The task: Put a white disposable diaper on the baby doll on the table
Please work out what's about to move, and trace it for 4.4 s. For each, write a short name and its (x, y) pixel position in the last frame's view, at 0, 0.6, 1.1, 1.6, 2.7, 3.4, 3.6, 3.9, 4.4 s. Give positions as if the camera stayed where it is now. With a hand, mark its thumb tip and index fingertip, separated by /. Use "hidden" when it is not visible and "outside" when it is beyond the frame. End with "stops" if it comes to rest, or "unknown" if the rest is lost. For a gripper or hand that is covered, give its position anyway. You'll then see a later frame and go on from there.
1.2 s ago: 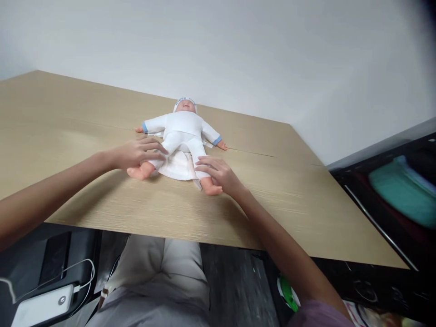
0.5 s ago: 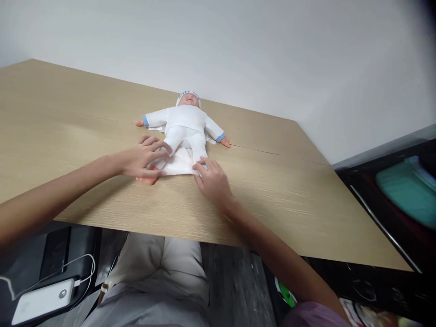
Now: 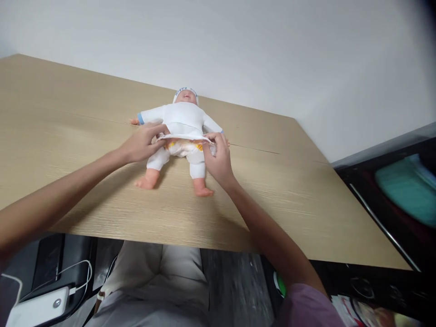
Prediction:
white disposable diaper: (184, 145) (183, 134) (183, 151) (182, 158) (181, 153) (176, 161) stops
left hand: (169, 141)/(168, 143) (178, 110)/(174, 120) (173, 124)/(166, 128) (208, 155)/(204, 146) (178, 130)/(180, 121) (149, 143)/(139, 148) (160, 133)/(149, 142) (169, 123)/(166, 133) (170, 130)/(164, 133)
right hand: (205, 142)/(204, 142) (197, 122)/(198, 127) (207, 139)/(210, 142) (208, 159)/(217, 162) (202, 149)/(192, 139) (158, 142)/(156, 116) (158, 145)/(162, 114) (166, 135)/(163, 114) (169, 134)/(164, 113)

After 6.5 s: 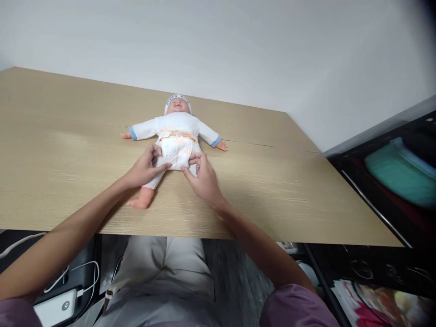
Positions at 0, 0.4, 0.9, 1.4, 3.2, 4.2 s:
baby doll in white outfit: (178, 131) (178, 131) (178, 131) (178, 131) outside outside
white disposable diaper: (177, 151) (177, 150) (176, 151) (177, 152) outside outside
left hand: (172, 165)/(160, 156) (172, 164)/(161, 155) (172, 159)/(170, 158) (163, 158)/(163, 154) outside outside/(197, 313)
right hand: (183, 167)/(189, 161) (183, 165)/(189, 166) (183, 164)/(188, 168) (195, 168)/(193, 163) (193, 272)/(188, 266) (195, 271)/(188, 267)

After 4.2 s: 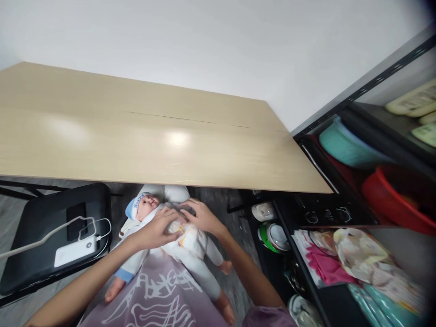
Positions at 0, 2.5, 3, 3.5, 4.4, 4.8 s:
baby doll in white outfit: (162, 231) (153, 231) (153, 239) (150, 247) (178, 148) (175, 128)
white disposable diaper: (187, 240) (179, 206) stops
left hand: (183, 234)/(184, 229) (182, 263)/(192, 246) (136, 246)/(125, 232) (119, 262)/(113, 242) (155, 144)/(145, 139) (155, 125)/(147, 120)
right hand: (184, 211)/(179, 209) (196, 218)/(207, 196) (162, 209)/(163, 202) (173, 208)/(165, 197) (201, 144)/(203, 141) (194, 127)/(199, 124)

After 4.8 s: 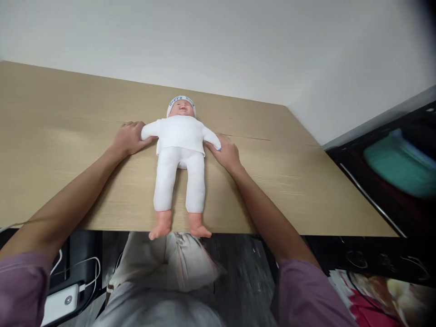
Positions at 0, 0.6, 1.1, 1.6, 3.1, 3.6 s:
baby doll in white outfit: (181, 143) (182, 119) stops
white disposable diaper: (187, 261) (187, 261) (187, 261) (190, 261) (182, 275) (175, 254)
left hand: (155, 138)/(145, 131) (158, 118)/(148, 110) (151, 123)/(144, 107) (177, 300)/(177, 284) (172, 293)/(164, 273) (145, 256)/(142, 243)
right hand: (206, 141)/(210, 136) (205, 122)/(212, 117) (214, 135)/(220, 118) unknown

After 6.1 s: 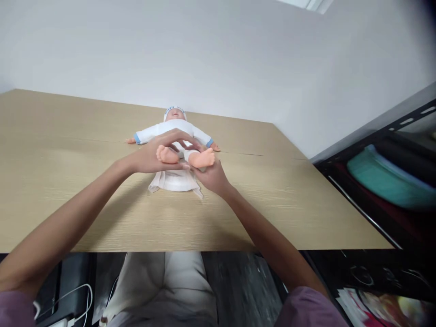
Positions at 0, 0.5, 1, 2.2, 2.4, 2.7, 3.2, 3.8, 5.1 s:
baby doll in white outfit: (175, 132) (174, 139) (177, 141) stops
white disposable diaper: (176, 180) (174, 177) (175, 177) (177, 156) (177, 154) (179, 155) (178, 161) (177, 162) (174, 162)
left hand: (188, 169)/(195, 149) (141, 185)/(162, 182) (162, 193)/(162, 183) (171, 136)/(164, 143) (168, 133)/(163, 133) (172, 136)/(176, 130) (198, 155)/(197, 146) (195, 156)/(194, 143) (157, 140)/(149, 150)
right hand: (187, 164)/(187, 152) (204, 183)/(190, 182) (191, 191)/(185, 174) (188, 136)/(193, 147) (197, 139)/(199, 145) (205, 157)/(208, 157) (203, 157)/(209, 162) (187, 141)/(191, 145) (158, 151)/(161, 125)

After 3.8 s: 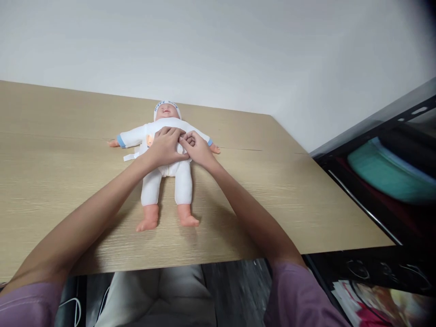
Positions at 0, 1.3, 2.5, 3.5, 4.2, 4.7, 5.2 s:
left hand: (188, 155)/(187, 139) (143, 138)/(136, 149) (149, 136)/(144, 137) (168, 175)/(157, 178) (164, 172)/(151, 163) (167, 170)/(161, 170) (160, 166)/(159, 167)
right hand: (178, 138)/(183, 142) (145, 150)/(147, 119) (165, 137)/(156, 127) (172, 179)/(173, 178) (173, 174)/(180, 165) (172, 174)/(177, 176) (179, 172)/(181, 171)

